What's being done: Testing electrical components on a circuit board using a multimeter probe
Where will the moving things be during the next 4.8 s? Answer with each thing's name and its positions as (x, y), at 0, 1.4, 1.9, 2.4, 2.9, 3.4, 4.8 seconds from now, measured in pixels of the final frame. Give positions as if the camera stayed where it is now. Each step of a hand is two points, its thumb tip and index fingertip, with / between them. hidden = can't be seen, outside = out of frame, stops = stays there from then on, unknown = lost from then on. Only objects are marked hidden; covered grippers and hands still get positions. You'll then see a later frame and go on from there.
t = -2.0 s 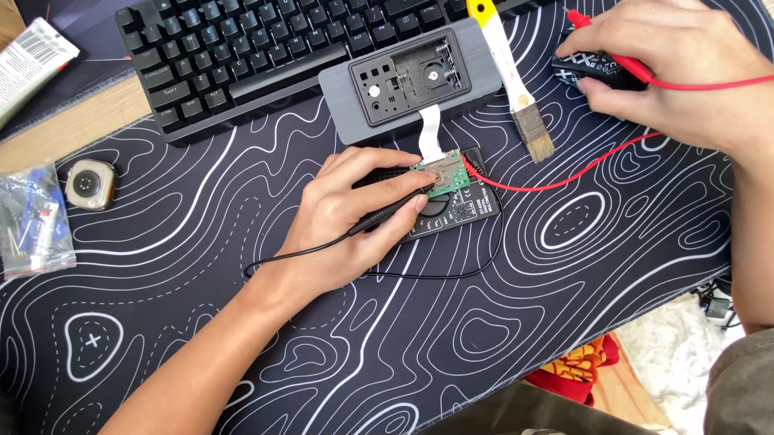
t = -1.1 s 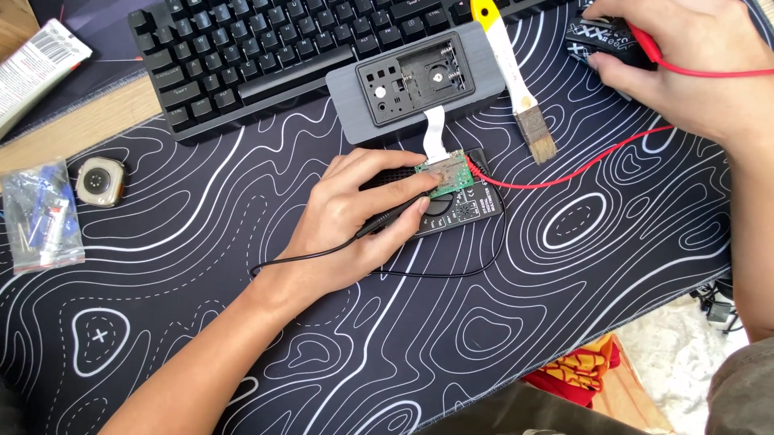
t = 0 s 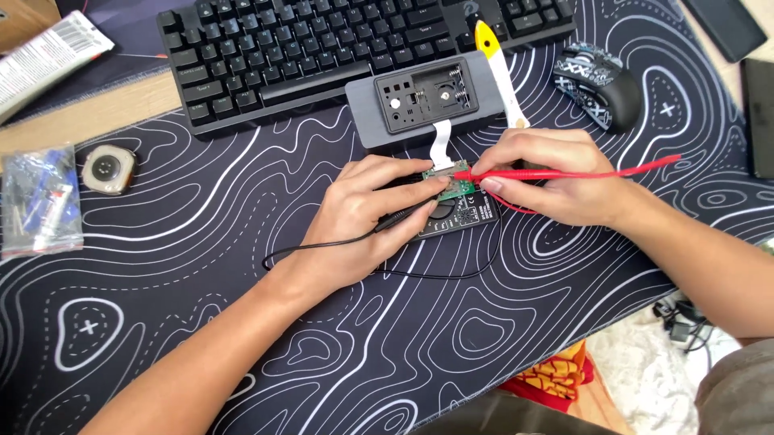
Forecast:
black multimeter probe: (402, 216) (403, 216) (404, 215) (405, 214) (403, 214) (396, 213) (413, 234)
right hand: (484, 186)/(474, 168) (492, 179)/(486, 167) (496, 176)/(490, 164) (493, 175)/(488, 164) (494, 178)/(486, 164) (498, 179)/(489, 165) (493, 183)/(483, 169)

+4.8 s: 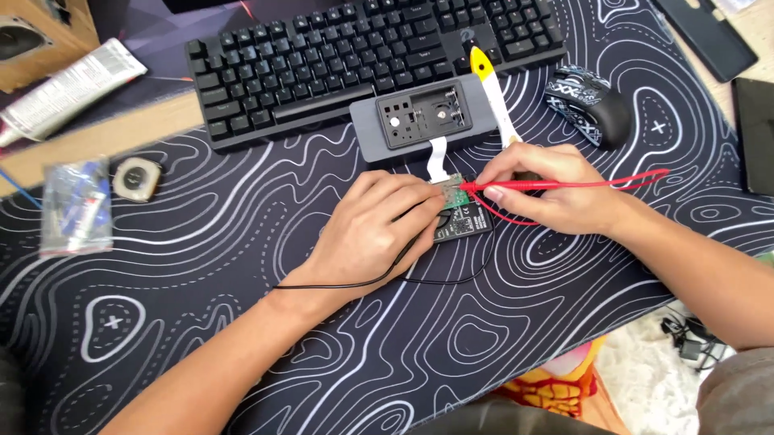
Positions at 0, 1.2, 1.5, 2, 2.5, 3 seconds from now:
red multimeter probe: (514, 185) (601, 71) (607, 67) (607, 69) (592, 84) (525, 175)
black multimeter probe: (412, 242) (410, 236) (406, 237) (407, 234) (400, 231) (400, 240)
black computer mouse with white patterns: (588, 105) (586, 95) (587, 93) (587, 88) (576, 95) (577, 104)
right hand: (490, 195)/(480, 182) (560, 110)/(566, 73) (562, 105)/(570, 69) (562, 98)/(570, 63) (557, 92)/(553, 73) (505, 185)/(497, 174)

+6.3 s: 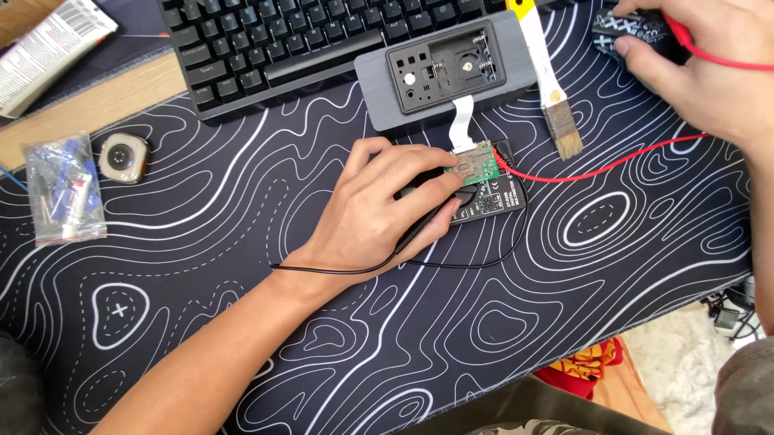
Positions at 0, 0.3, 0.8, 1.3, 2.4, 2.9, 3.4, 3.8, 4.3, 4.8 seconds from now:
red multimeter probe: (678, 29) (652, 32) (688, 21) (549, 159) (538, 149) (547, 142) (541, 136) (539, 137) (536, 139) (536, 132)
black multimeter probe: (421, 225) (420, 224) (421, 222) (419, 221) (410, 213) (411, 209) (409, 208) (413, 208) (411, 208) (405, 208)
small green circuit board: (475, 163) (474, 164) (474, 166) (471, 170) (478, 169) (473, 171) (460, 170) stops
left hand: (458, 197)/(458, 183) (458, 197)/(458, 182) (458, 200)/(457, 183) (454, 204)/(459, 184) (451, 195)/(460, 178) (448, 199)/(461, 177) stops
right hand: (621, 38)/(624, 11) (608, 55)/(606, 32) (631, 17)/outside (522, 180)/(505, 157) (508, 167)/(493, 157) (510, 156)/(494, 153) (509, 147)/(494, 144) stops

